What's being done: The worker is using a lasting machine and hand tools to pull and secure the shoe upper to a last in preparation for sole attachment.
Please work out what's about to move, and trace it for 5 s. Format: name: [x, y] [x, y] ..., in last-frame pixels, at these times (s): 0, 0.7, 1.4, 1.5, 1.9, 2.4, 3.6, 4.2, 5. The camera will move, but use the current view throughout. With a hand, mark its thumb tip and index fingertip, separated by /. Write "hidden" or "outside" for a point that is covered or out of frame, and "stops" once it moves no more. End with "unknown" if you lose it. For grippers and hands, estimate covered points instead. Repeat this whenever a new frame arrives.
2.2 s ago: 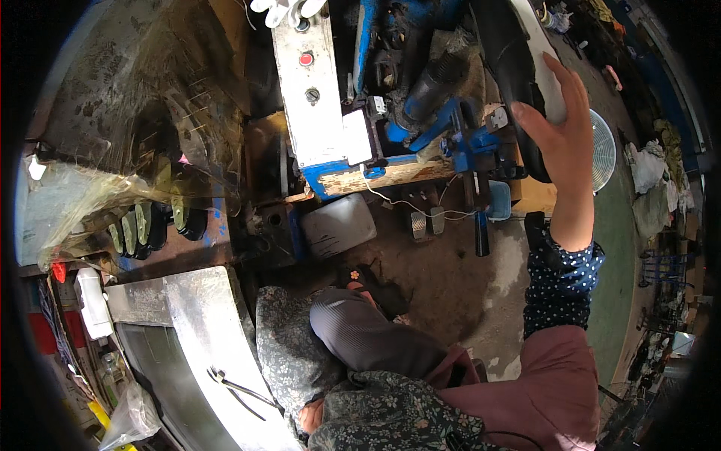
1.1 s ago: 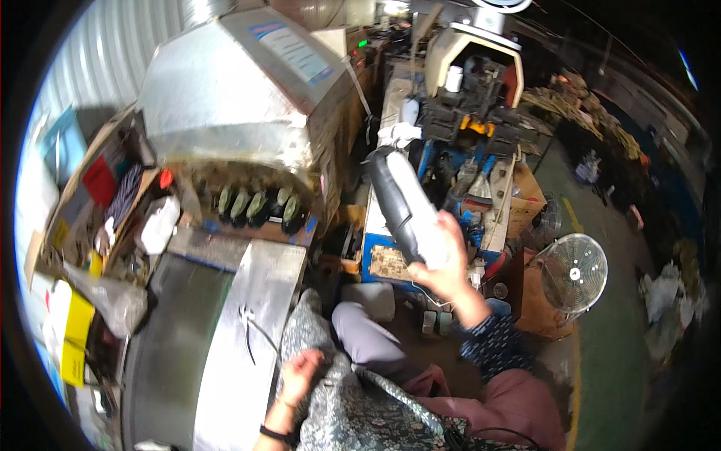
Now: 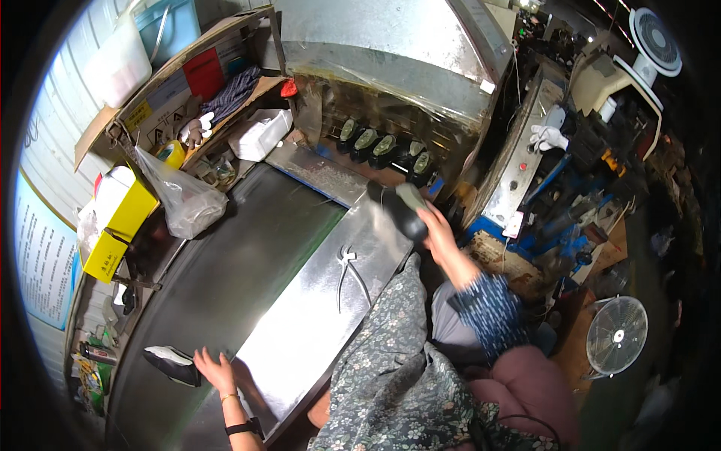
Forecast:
black leather shoe on a last: [399, 210] [395, 177] stops
black leather shoe on a last: [172, 364] [197, 364] [428, 369] [432, 359] [412, 346] [409, 353] [392, 347] [403, 343] [639, 207]
left hand: [220, 355]/[203, 347] [190, 320]/[196, 325] [387, 313]/[384, 297] [394, 312]/[392, 289] [397, 309]/[389, 292] [398, 310]/[391, 293] [368, 334]/[362, 337] [358, 312]/[375, 303] [402, 352]/[406, 348]
right hand: [423, 214]/[424, 206] [432, 344]/[427, 336] [408, 339]/[411, 336] [419, 338]/[422, 339] [409, 327]/[407, 328] [414, 337]/[411, 331] [391, 329]/[405, 306] [406, 328]/[405, 303] [604, 216]/[614, 193]

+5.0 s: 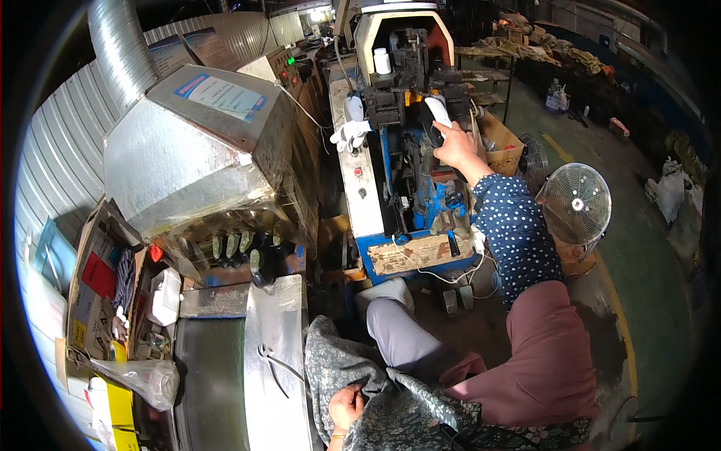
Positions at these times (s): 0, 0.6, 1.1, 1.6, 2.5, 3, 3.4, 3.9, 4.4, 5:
black leather shoe on a last: [437, 122] [445, 120] [424, 123] [413, 165] stops
brown leather shoe on a last: hidden hidden hidden hidden outside [215, 447] [222, 438] [235, 425] [233, 425] [242, 423]
left hand: [358, 395]/[358, 390] [358, 393]/[358, 388] [344, 398]/[347, 393] outside outside [294, 443]/[295, 447] [290, 436]/[276, 435] [279, 426]/[282, 425] stops
right hand: [441, 152]/[435, 124] [427, 159]/[427, 132] [425, 138]/[422, 119] [401, 214]/[391, 210] [399, 297]/[392, 295] [392, 313]/[386, 311] [351, 347]/[340, 345] [264, 398]/[252, 393] [258, 407]/[255, 405] [262, 405]/[261, 402]

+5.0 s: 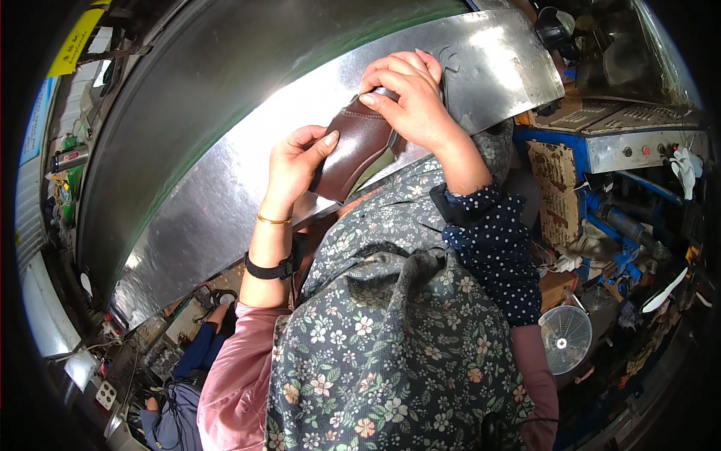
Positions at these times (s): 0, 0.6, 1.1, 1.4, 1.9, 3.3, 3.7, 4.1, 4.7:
brown leather shoe on a last: [363, 141] [375, 141] [371, 141] [378, 140] [444, 230] [450, 323] [458, 346] [463, 347] [494, 285]
left hand: [335, 139]/[335, 134] [345, 147]/[341, 141] [344, 147]/[340, 143] [343, 144]/[340, 143] [375, 232]/[354, 203] [346, 180]/[363, 166] [335, 164]/[344, 165] [347, 155]/[354, 156] [479, 183]/[487, 141]
right hand: [368, 97]/[372, 93] [379, 107]/[384, 99] [381, 106]/[381, 95] [392, 70]/[410, 62] [494, 262]/[495, 200] [437, 324]/[439, 329] [433, 330]/[426, 336] [432, 331]/[422, 337] [476, 223]/[478, 216]

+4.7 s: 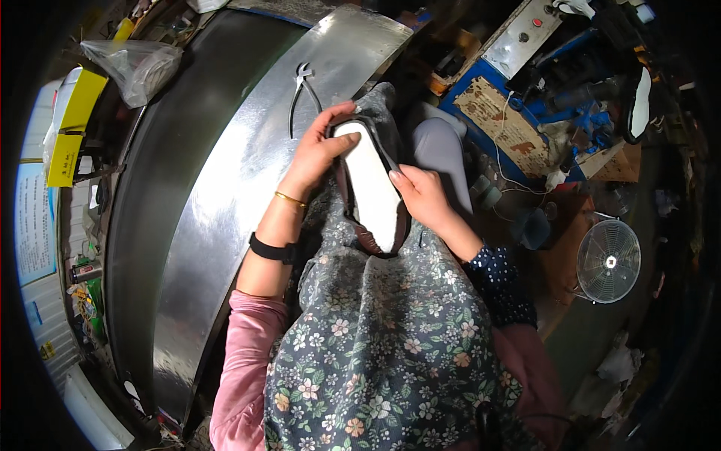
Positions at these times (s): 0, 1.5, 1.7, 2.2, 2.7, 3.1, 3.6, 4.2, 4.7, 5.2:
brown leather shoe on a last: [370, 186] [354, 167] [359, 173] [357, 188] [352, 167] [391, 191] [394, 189] [383, 182] [369, 182] [381, 183]
left hand: [355, 135]/[347, 103] [345, 169]/[326, 151] [320, 142]/[335, 136] [351, 124]/[350, 127] [334, 233]/[306, 167] [364, 137]/[383, 142] [374, 144]/[392, 152] [366, 149]/[384, 152] [346, 146]/[368, 145] [348, 145]/[369, 144]
right hand: [392, 176]/[397, 171] [367, 175]/[381, 149] [376, 169]/[383, 152] [355, 95]/[350, 110] [466, 105]/[432, 110] [399, 184]/[410, 166] [413, 174]/[415, 166] [407, 164]/[403, 151] [379, 141]/[382, 147] [384, 137]/[376, 142]

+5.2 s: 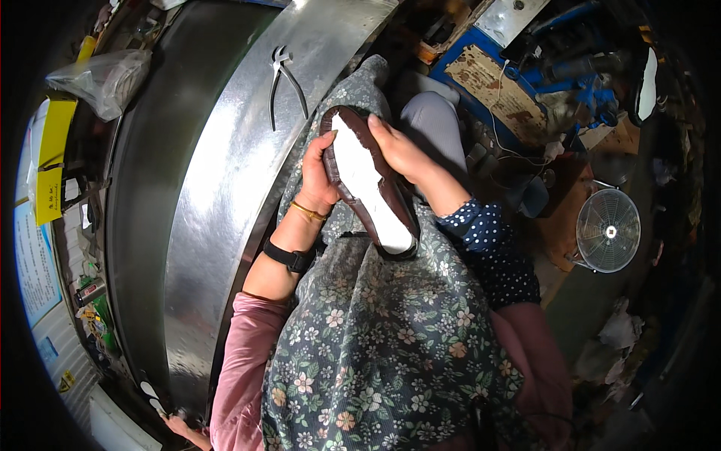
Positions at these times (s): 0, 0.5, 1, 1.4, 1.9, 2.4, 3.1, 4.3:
black leather shoe on a last: [643, 85] [643, 85] [644, 91] [642, 73] [626, 85] [420, 141] outside outside
brown leather shoe on a last: [367, 180] [364, 180] [211, 151] [225, 182] [220, 185] [220, 185] [239, 166] [645, 62]
left hand: [329, 134]/[352, 130] [320, 134]/[344, 127] [187, 107]/[203, 104] [289, 152]/[260, 132] [371, 165]/[368, 141] [402, 120]/[405, 108] [247, 217]/[210, 195] [327, 191]/[327, 179]
right hand: [367, 123]/[359, 126] [356, 168]/[366, 125] [637, 83]/[653, 79] [629, 75]/[647, 80] [617, 132]/[632, 125] [536, 126]/[483, 97] outside [619, 78]/[644, 68]

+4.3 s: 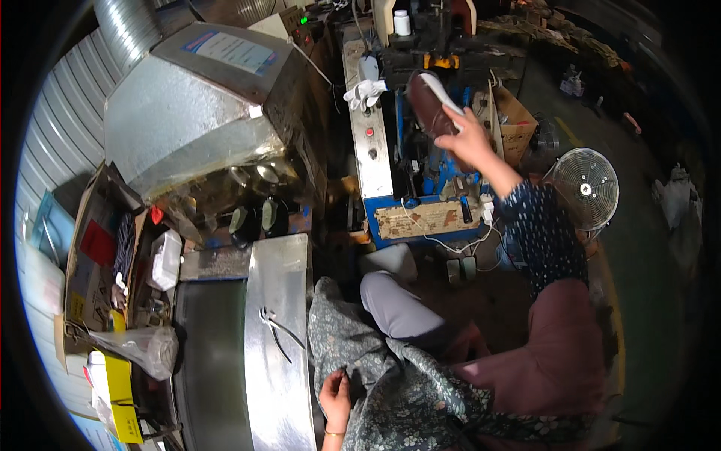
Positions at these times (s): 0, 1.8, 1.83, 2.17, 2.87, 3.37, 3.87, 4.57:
brown leather shoe on a last: [436, 110] [429, 97] stops
brown leather shoe on a last: hidden outside outside outside [275, 389] [326, 365] [337, 363] [337, 358]
left hand: [346, 379]/[343, 371] outside outside outside [306, 373]/[306, 344] [345, 344]/[313, 328] [342, 344]/[321, 327] [300, 348]/[307, 335]
right hand: [442, 143]/[446, 107] [413, 241]/[407, 232] [410, 257]/[406, 246] [449, 285]/[447, 276] [312, 335]/[298, 316] [337, 345]/[322, 331] [360, 341]/[356, 337] [350, 354]/[351, 333]

